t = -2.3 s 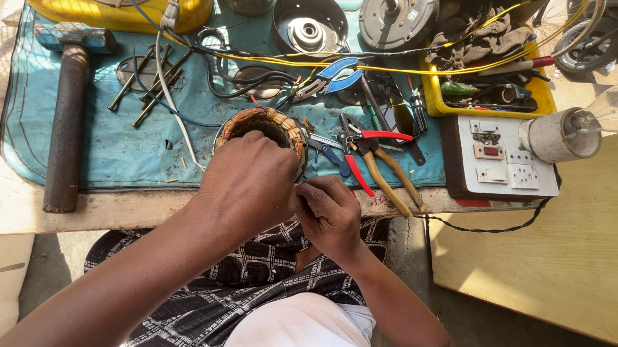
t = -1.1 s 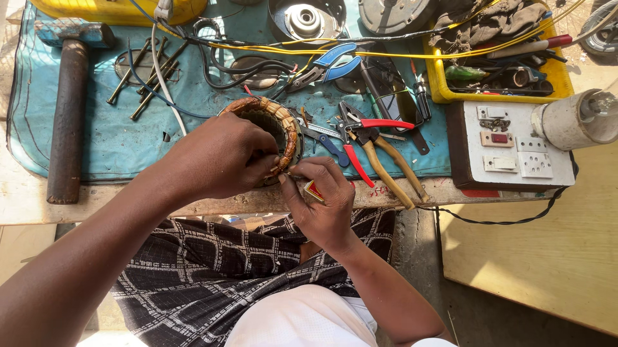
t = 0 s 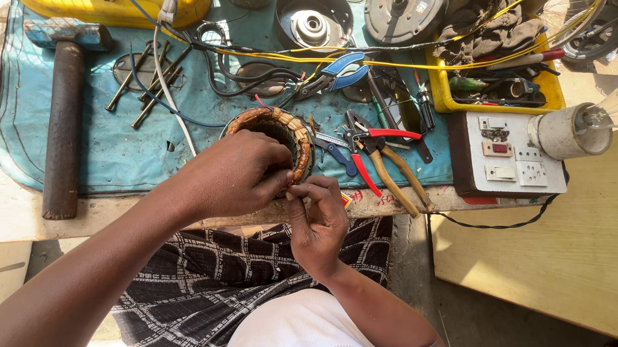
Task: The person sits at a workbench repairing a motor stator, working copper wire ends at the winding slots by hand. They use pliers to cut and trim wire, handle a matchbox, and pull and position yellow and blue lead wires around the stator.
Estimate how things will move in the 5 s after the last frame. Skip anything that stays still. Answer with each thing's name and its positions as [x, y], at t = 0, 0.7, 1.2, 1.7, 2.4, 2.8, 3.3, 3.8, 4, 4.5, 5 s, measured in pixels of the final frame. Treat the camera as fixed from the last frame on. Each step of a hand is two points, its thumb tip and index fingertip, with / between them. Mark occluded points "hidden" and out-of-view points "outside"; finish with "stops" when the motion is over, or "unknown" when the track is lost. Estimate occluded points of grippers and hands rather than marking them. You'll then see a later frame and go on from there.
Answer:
copper-wound motor stator: [269, 147] [276, 144] [279, 150] [277, 152] [281, 148] [287, 152] [279, 154] [271, 148] [270, 147] [270, 149] [269, 140]
left hand: [285, 178]/[278, 178] [282, 165]/[273, 169] [280, 170]/[288, 170] [289, 175]/[297, 166] [294, 171]/[286, 176] [303, 171]/[298, 169] [296, 179]/[304, 166] [285, 179]/[294, 165] [285, 179]/[292, 165] [294, 181]/[291, 167] [293, 177]/[293, 161]
right hand: [292, 198]/[293, 189] [300, 187]/[310, 185] [310, 195]/[308, 177] [308, 198]/[312, 188] [360, 227]/[366, 220] [368, 230]/[369, 217] [315, 193]/[332, 180] [315, 177]/[320, 171] [313, 172]/[326, 170] [315, 168]/[324, 162] [313, 168]/[315, 156]

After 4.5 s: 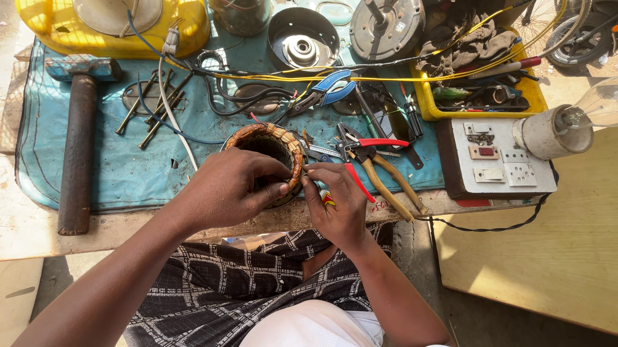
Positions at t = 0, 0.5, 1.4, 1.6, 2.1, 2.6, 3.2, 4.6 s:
copper-wound motor stator: [264, 164] [262, 156] [258, 172] [260, 173] [267, 171] [271, 173] [293, 174] [259, 184]
left hand: [286, 191]/[283, 179] [284, 187]/[284, 173] [279, 183]/[285, 175] [288, 182]/[278, 170] [289, 182]/[282, 168] [293, 173]/[283, 167] [345, 180]/[334, 163] [266, 235]/[259, 213]
right hand: [305, 179]/[312, 173] [301, 179]/[302, 168] [297, 179]/[298, 169] [299, 182]/[300, 171] [308, 204]/[310, 191] [311, 197]/[315, 188] [352, 195]/[362, 182] [287, 215]/[287, 201]

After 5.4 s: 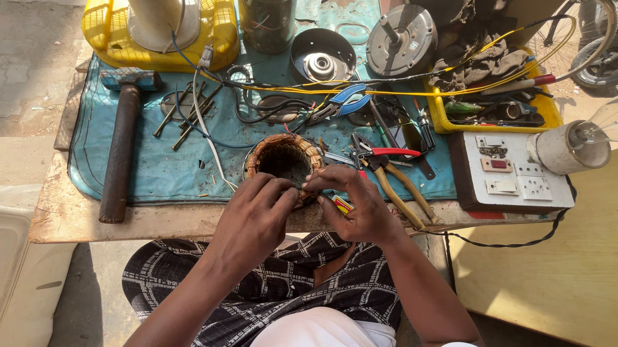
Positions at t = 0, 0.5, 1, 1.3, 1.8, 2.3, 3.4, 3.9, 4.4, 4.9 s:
copper-wound motor stator: [283, 170] [291, 170] [290, 175] [290, 176] [291, 177] [286, 177] [290, 173] [293, 174] [293, 181] [283, 182]
left hand: [282, 212]/[295, 189] [301, 200]/[303, 189] [297, 209]/[304, 195] [296, 207]/[301, 195] [301, 207]/[305, 196] [299, 198]/[295, 192] [301, 198]/[306, 192] [301, 196]/[303, 191] [306, 204]/[309, 196] [312, 209]/[307, 193]
right hand: [320, 202]/[322, 174] [318, 202]/[330, 169] [310, 202]/[333, 176] [313, 203]/[335, 188] [313, 208]/[314, 192] [303, 207]/[306, 197] [308, 201]/[314, 192] [310, 199]/[315, 194] [314, 212]/[316, 203] [328, 216]/[317, 208]

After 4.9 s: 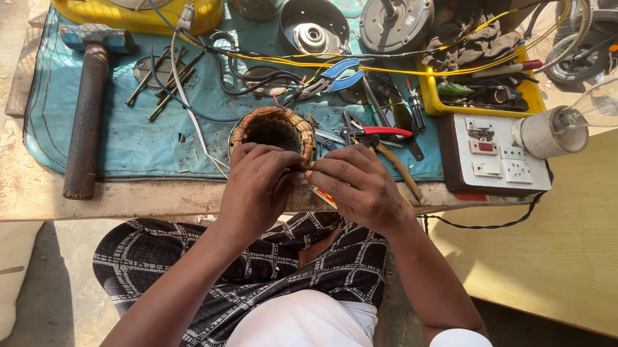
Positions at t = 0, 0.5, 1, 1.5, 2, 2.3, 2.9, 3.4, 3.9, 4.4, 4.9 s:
copper-wound motor stator: [272, 146] [260, 139] [252, 132] [250, 132] [249, 131] stops
left hand: [304, 176]/[299, 158] [286, 172]/[292, 160] [282, 170]/[283, 154] [279, 169]/[281, 155] [279, 171]/[280, 155] [277, 169]/[280, 154] stops
right hand: [320, 184]/[310, 174] [308, 168]/[314, 162] [307, 163]/[309, 161] [294, 163]/[293, 154] [303, 161]/[307, 163] [298, 169]/[300, 154] [298, 165]/[303, 160] [302, 169]/[296, 156] [299, 164]/[302, 161] [299, 167]/[291, 155] [315, 158]/[319, 165]

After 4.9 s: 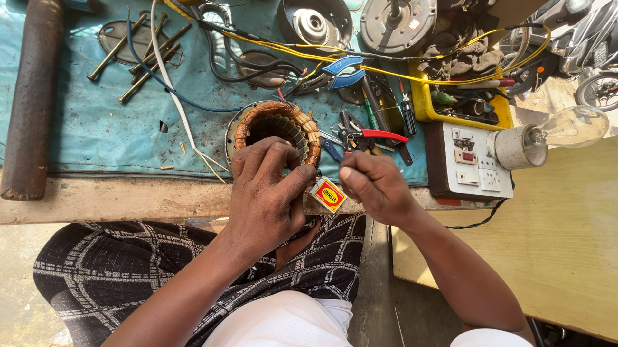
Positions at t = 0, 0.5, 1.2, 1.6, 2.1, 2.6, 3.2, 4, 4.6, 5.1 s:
right hand: [342, 172]/[344, 180] [326, 182]/[326, 173] [377, 162]/[378, 156] [327, 180]/[328, 173] [363, 172]/[367, 163] [330, 181]/[334, 172] [331, 179]/[329, 167] [386, 166]/[389, 166] [331, 183]/[336, 173] [345, 167]/[338, 175]

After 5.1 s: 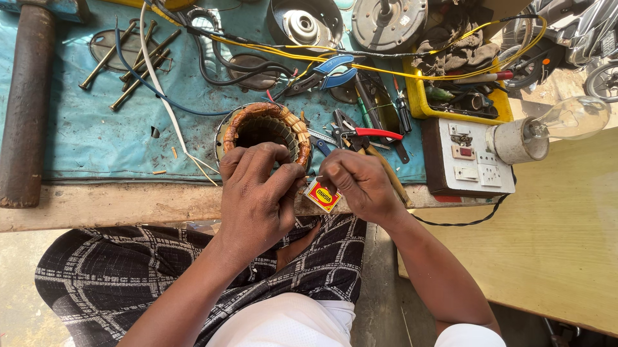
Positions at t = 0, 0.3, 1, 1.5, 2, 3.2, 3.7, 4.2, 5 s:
copper-wound motor stator: [264, 145] [265, 145] [264, 141] [268, 143] [279, 148] [274, 141] stops
small dark blue blade: [323, 147] [323, 147] [323, 147] [323, 147] hidden [333, 152] [315, 158] [320, 156] [320, 153]
left hand: [295, 186]/[300, 172] [299, 183]/[300, 172] [300, 181]/[301, 170] [310, 184]/[307, 175] [312, 173]/[315, 161] [303, 171]/[307, 155] stops
right hand: [328, 167]/[323, 174] [316, 185]/[317, 171] [334, 167]/[332, 167] [379, 145]/[384, 132] [328, 151]/[330, 132] [327, 152]/[330, 146] [324, 159]/[326, 151] [330, 151]/[332, 144] [328, 156]/[328, 145]

